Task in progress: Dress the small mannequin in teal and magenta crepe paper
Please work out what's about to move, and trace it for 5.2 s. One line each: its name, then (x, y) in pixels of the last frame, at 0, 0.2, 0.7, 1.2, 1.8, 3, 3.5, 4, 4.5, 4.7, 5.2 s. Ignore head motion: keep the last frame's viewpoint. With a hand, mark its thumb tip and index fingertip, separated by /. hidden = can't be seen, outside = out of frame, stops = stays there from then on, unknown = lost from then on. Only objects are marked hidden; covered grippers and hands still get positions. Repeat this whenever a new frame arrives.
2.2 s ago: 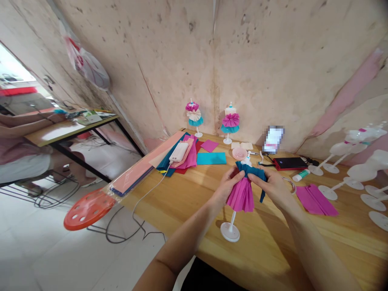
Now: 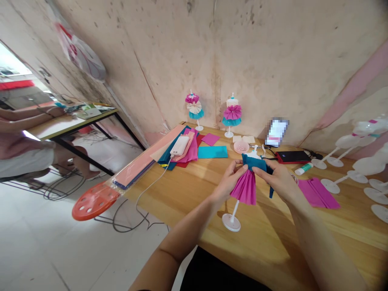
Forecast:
left hand: (247, 166)/(246, 164) (247, 166)/(246, 164) (247, 167)/(246, 164) (249, 168)/(246, 165) (250, 170)/(247, 165) (254, 173)/(250, 169) (247, 167)/(245, 165) stops
right hand: (254, 168)/(254, 169) (254, 168)/(253, 169) (252, 168)/(258, 172) (252, 169)/(257, 169) (254, 168)/(263, 162) (260, 163)/(263, 165) (254, 166)/(260, 163) (252, 168)/(251, 170) stops

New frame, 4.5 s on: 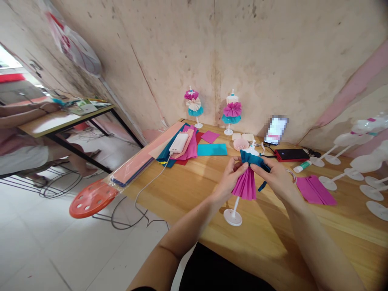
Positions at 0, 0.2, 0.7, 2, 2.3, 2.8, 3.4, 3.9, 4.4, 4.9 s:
dark teal crepe paper strip: (254, 160) (254, 159) (254, 159) (254, 160) (253, 160) (253, 160) (256, 161) (258, 165) (261, 168) (264, 171)
left hand: (247, 164)/(245, 161) (248, 165)/(245, 162) (247, 164)/(245, 162) (249, 166)/(247, 162) (248, 165)/(247, 162) (248, 165)/(247, 162) (251, 166)/(247, 161) (256, 171)/(252, 167) (257, 170)/(256, 168) (259, 170)/(257, 170)
right hand: (253, 164)/(251, 166) (254, 164)/(253, 166) (254, 164)/(252, 165) (252, 164)/(255, 170) (252, 164)/(255, 169) (252, 164)/(255, 171) (257, 162)/(259, 170) (264, 160)/(264, 166) (262, 168)/(263, 166) (261, 174)/(265, 179)

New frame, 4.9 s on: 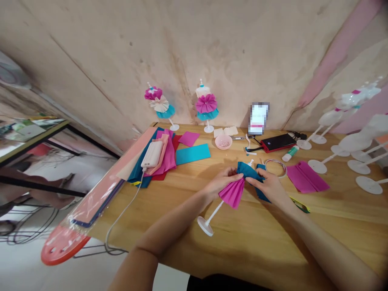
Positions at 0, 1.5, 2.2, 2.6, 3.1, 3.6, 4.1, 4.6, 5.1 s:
small white mannequin with magenta pleated skirt: (231, 194) (245, 189) (241, 178) (243, 179) (244, 181) (248, 182) (251, 189) (249, 186) (226, 158)
dark teal crepe paper strip: (251, 173) (269, 170) (259, 156) (260, 157) (260, 157) (262, 157) (265, 164) (265, 164) (216, 134)
left hand: (244, 175)/(243, 173) (260, 171)/(256, 164) (252, 157)/(249, 154) (253, 159)/(251, 154) (255, 160)/(251, 155) (258, 162)/(253, 158) (264, 169)/(259, 164) (257, 161)/(255, 158) (217, 138)/(219, 142)
right hand: (248, 178)/(254, 181) (269, 174)/(267, 174) (258, 159)/(257, 160) (258, 160)/(257, 160) (259, 160)/(260, 160) (260, 160)/(264, 160) (266, 159)/(272, 159) (276, 153)/(275, 153) (238, 179)/(237, 183)

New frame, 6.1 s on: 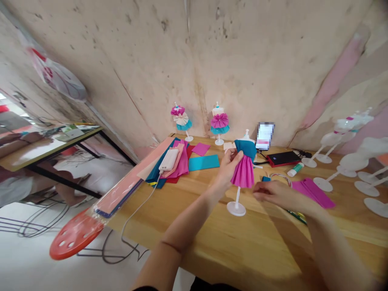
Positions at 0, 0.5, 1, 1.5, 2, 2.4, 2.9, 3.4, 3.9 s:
small white mannequin with magenta pleated skirt: (242, 175) (256, 192) (256, 192) (257, 193) (257, 193) (257, 194) (260, 195) (263, 199) (261, 196)
dark teal crepe paper strip: (246, 150) (270, 168) stops
left hand: (242, 152)/(241, 152) (265, 171)/(263, 165) (262, 172)/(259, 168) (264, 171)/(261, 168) (266, 172)/(262, 168) (268, 175)/(263, 167) (270, 177)/(266, 170) (272, 178)/(268, 173) (267, 174)/(264, 166)
right hand: (255, 193)/(256, 196) (270, 171)/(275, 162) (271, 171)/(269, 170) (269, 173)/(272, 173) (270, 173)/(273, 172) (271, 172)/(273, 170) (273, 173)/(277, 166) (275, 170)/(281, 168) (278, 165)/(280, 163)

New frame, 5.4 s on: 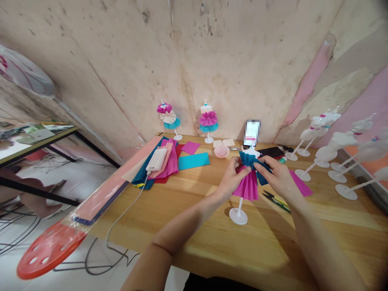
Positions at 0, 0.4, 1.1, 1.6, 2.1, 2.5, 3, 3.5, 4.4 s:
small white mannequin with magenta pleated skirt: (246, 187) (246, 186) (245, 188) (246, 187) (247, 191) (248, 194) (244, 187) stops
left hand: (251, 167)/(249, 159) (251, 167)/(248, 159) (251, 167)/(248, 161) (251, 167)/(249, 161) (255, 170)/(252, 164) (258, 173)/(255, 168) (248, 166)/(247, 161) stops

